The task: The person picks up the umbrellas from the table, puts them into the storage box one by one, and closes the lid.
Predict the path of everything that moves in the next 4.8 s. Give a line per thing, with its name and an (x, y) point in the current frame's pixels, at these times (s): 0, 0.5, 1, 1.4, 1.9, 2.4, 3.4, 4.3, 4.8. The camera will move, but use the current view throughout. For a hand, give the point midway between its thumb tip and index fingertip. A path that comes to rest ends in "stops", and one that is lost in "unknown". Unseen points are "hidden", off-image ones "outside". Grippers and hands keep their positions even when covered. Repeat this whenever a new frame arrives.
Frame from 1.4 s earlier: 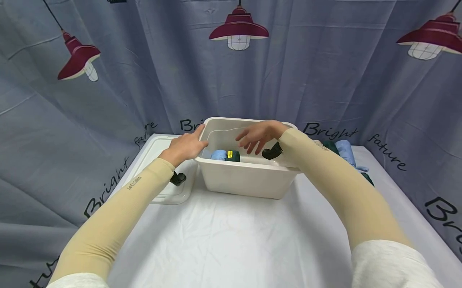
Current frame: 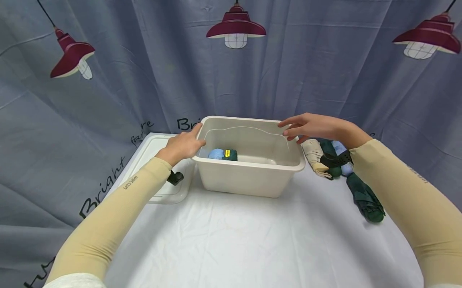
right hand: (287, 131) (308, 130) (327, 134) (339, 140) (347, 147) (354, 154) (363, 170) (363, 178) (363, 178)

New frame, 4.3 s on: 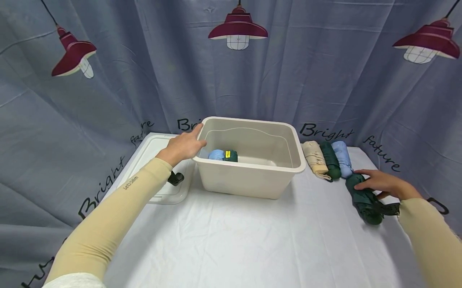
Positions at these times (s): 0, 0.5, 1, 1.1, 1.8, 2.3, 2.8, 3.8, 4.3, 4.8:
dark green folded umbrella: (365, 199) (363, 198) (360, 197) (359, 196) (350, 184) (344, 175) (336, 165) (311, 144) (297, 136) (280, 136)
right hand: (362, 180) (363, 180) (362, 179) (361, 178) (349, 165) (343, 155) (334, 145) (311, 123) (297, 115) (279, 116)

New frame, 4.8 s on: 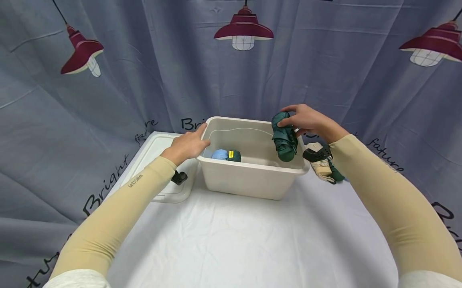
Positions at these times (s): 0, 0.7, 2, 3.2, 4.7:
dark green folded umbrella: (284, 137) (269, 145) (256, 158) (245, 159) (250, 160)
right hand: (284, 117) (268, 130) (254, 153) (251, 157) (252, 147)

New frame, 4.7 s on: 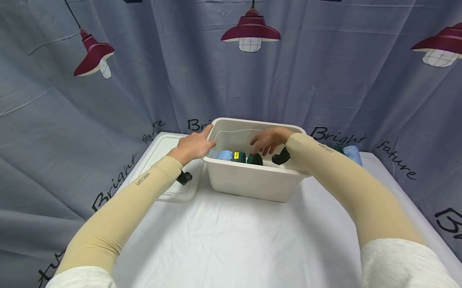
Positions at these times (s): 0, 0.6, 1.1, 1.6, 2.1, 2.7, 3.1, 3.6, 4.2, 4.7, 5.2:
right hand: (258, 149) (263, 143) (274, 138) (290, 132) (309, 127) (327, 130) (338, 134) (350, 143) (357, 150) (362, 155) (365, 162)

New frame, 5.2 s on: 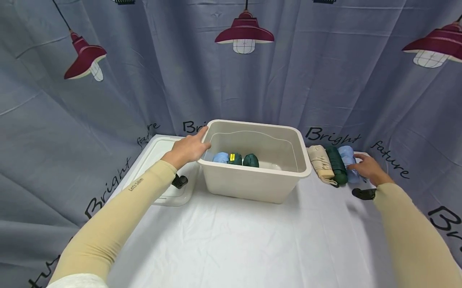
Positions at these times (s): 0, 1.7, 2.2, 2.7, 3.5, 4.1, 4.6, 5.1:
light blue folded umbrella: (350, 164) (351, 168) (354, 167) (356, 167) (344, 152) (328, 142) (315, 138) (300, 139)

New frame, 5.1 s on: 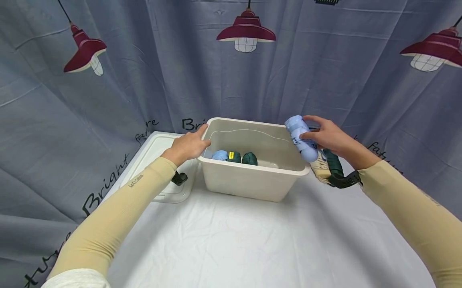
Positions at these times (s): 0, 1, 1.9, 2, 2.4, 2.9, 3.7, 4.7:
light blue folded umbrella: (302, 138) (277, 147) (271, 155) (271, 156) (268, 160) (265, 161) stops
right hand: (307, 126) (277, 139) (270, 149) (269, 150) (266, 156) (264, 160) (264, 159) (271, 140)

